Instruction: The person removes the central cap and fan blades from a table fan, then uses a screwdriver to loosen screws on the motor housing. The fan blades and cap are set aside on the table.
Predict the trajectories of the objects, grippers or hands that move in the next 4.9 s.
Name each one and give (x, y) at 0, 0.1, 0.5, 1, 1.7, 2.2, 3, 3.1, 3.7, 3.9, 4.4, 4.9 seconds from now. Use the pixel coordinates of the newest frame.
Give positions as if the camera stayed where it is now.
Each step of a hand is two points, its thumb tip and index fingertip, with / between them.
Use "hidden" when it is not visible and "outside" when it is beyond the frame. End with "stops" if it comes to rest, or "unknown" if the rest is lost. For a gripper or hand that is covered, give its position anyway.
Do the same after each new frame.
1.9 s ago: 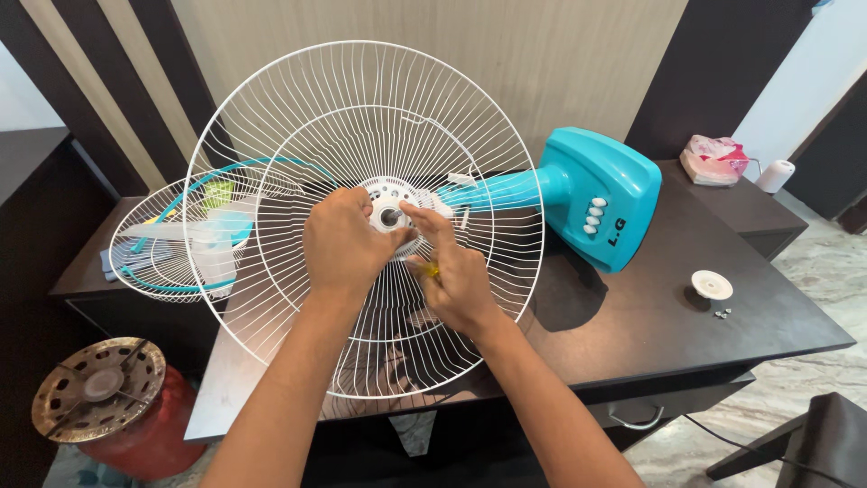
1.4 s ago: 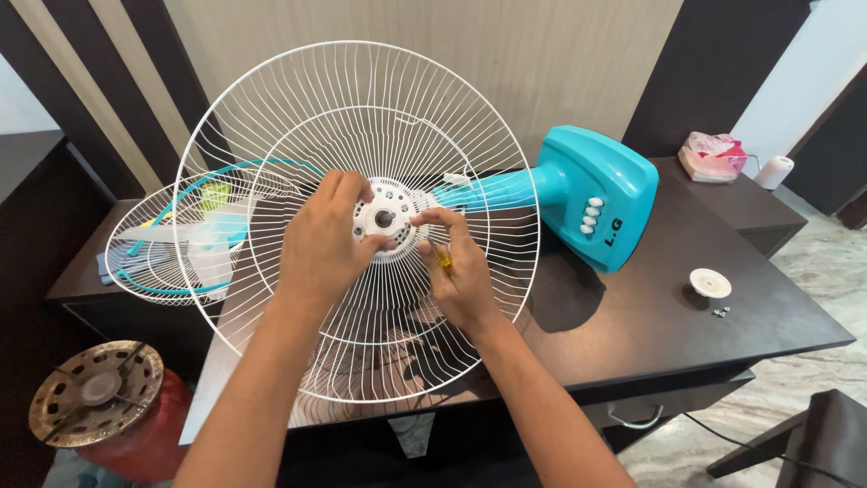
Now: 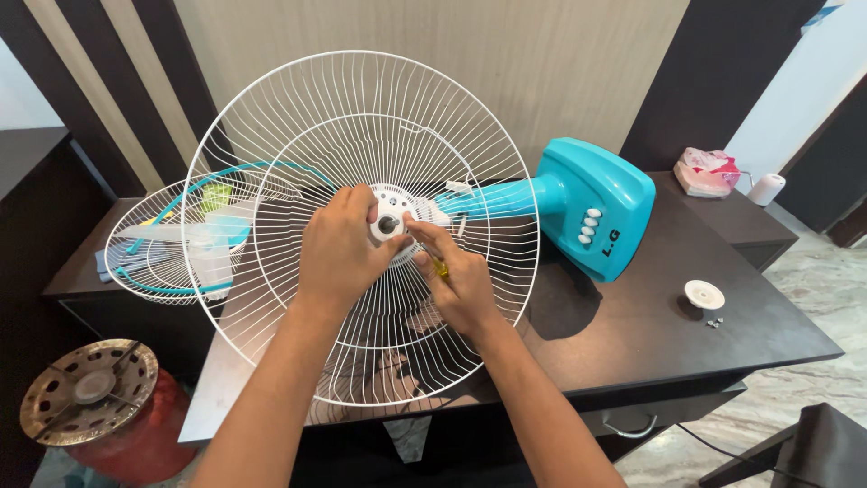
left hand: (407, 243)/(372, 221) (404, 248)/(370, 230) (385, 247)/(361, 231) (398, 248)/(378, 242) (396, 257)/(379, 207) (415, 258)/(386, 210) (381, 242)/(408, 199) (385, 241)/(409, 200) (383, 237)/(406, 200) (402, 236)/(386, 198) (406, 233)/(370, 208) (401, 232)/(365, 226)
right hand: (412, 251)/(408, 221) (409, 256)/(410, 219) (411, 254)/(416, 225) (422, 251)/(425, 215) (431, 244)/(428, 218) (424, 246)/(427, 220) (429, 244)/(425, 219) (429, 243)/(422, 221) (428, 247)/(414, 231) (429, 247)/(413, 240) stops

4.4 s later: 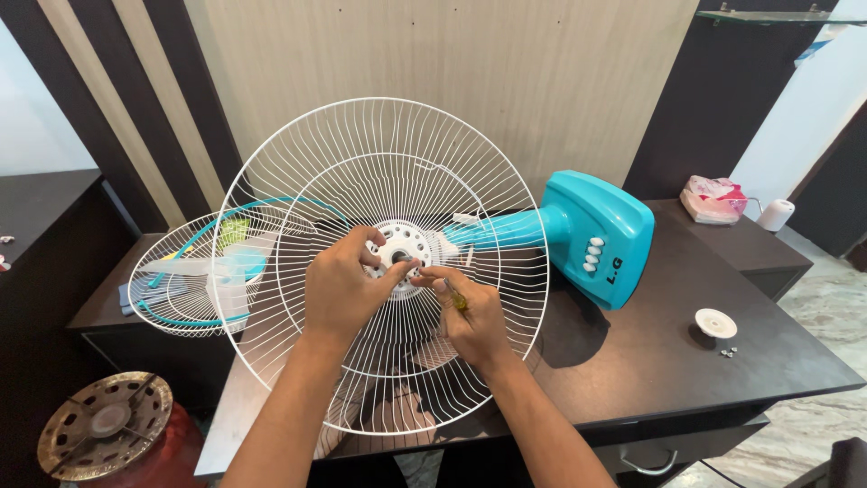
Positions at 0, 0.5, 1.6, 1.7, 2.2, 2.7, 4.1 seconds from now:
yellow-handled screwdriver: (458, 300) (458, 297) (454, 299) (454, 301) (456, 297) (455, 252) (444, 282)
white plastic lock nut: (398, 258) (396, 256) (396, 255) (398, 257) (400, 250) (389, 237) (387, 242)
left hand: (415, 265)/(381, 241) (410, 264)/(376, 259) (407, 266)/(386, 246) (408, 267)/(387, 249) (410, 263)/(402, 213) (400, 241)/(389, 220) (399, 243)/(383, 229)
right hand: (434, 279)/(420, 272) (435, 277)/(420, 275) (430, 282)/(447, 232) (429, 283)/(445, 234) (433, 277)/(425, 260) (430, 236)/(420, 235) (420, 272)/(407, 245)

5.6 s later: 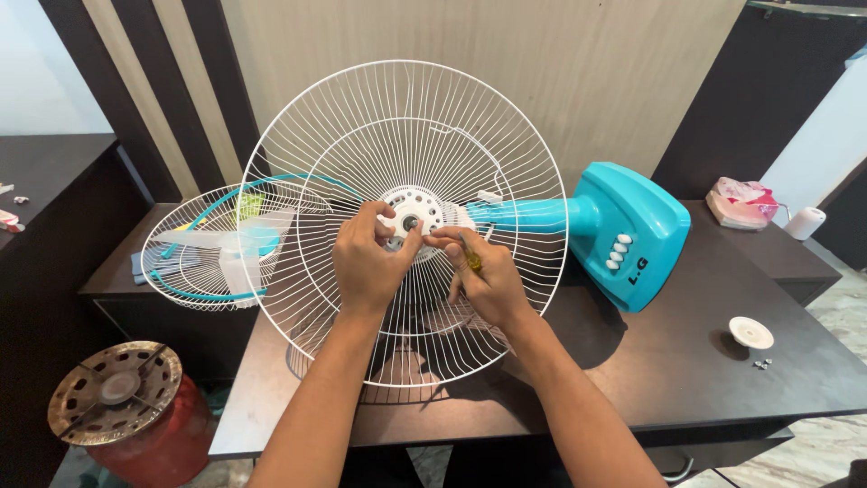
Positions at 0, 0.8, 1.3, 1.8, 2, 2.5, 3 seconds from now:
yellow-handled screwdriver: (473, 259) (471, 260) (473, 258) (469, 263) (470, 261) (470, 257) (495, 255)
left hand: (420, 228)/(392, 218) (419, 223)/(393, 198) (427, 220)/(400, 182) (429, 222)/(403, 200) (432, 228)/(403, 211) (430, 230)/(409, 237) (430, 238)/(410, 238)
right hand: (446, 245)/(434, 238) (446, 246)/(434, 233) (449, 243)/(437, 233) (441, 252)/(434, 227) (442, 249)/(434, 227) (444, 245)/(434, 230) (473, 230)/(461, 220)

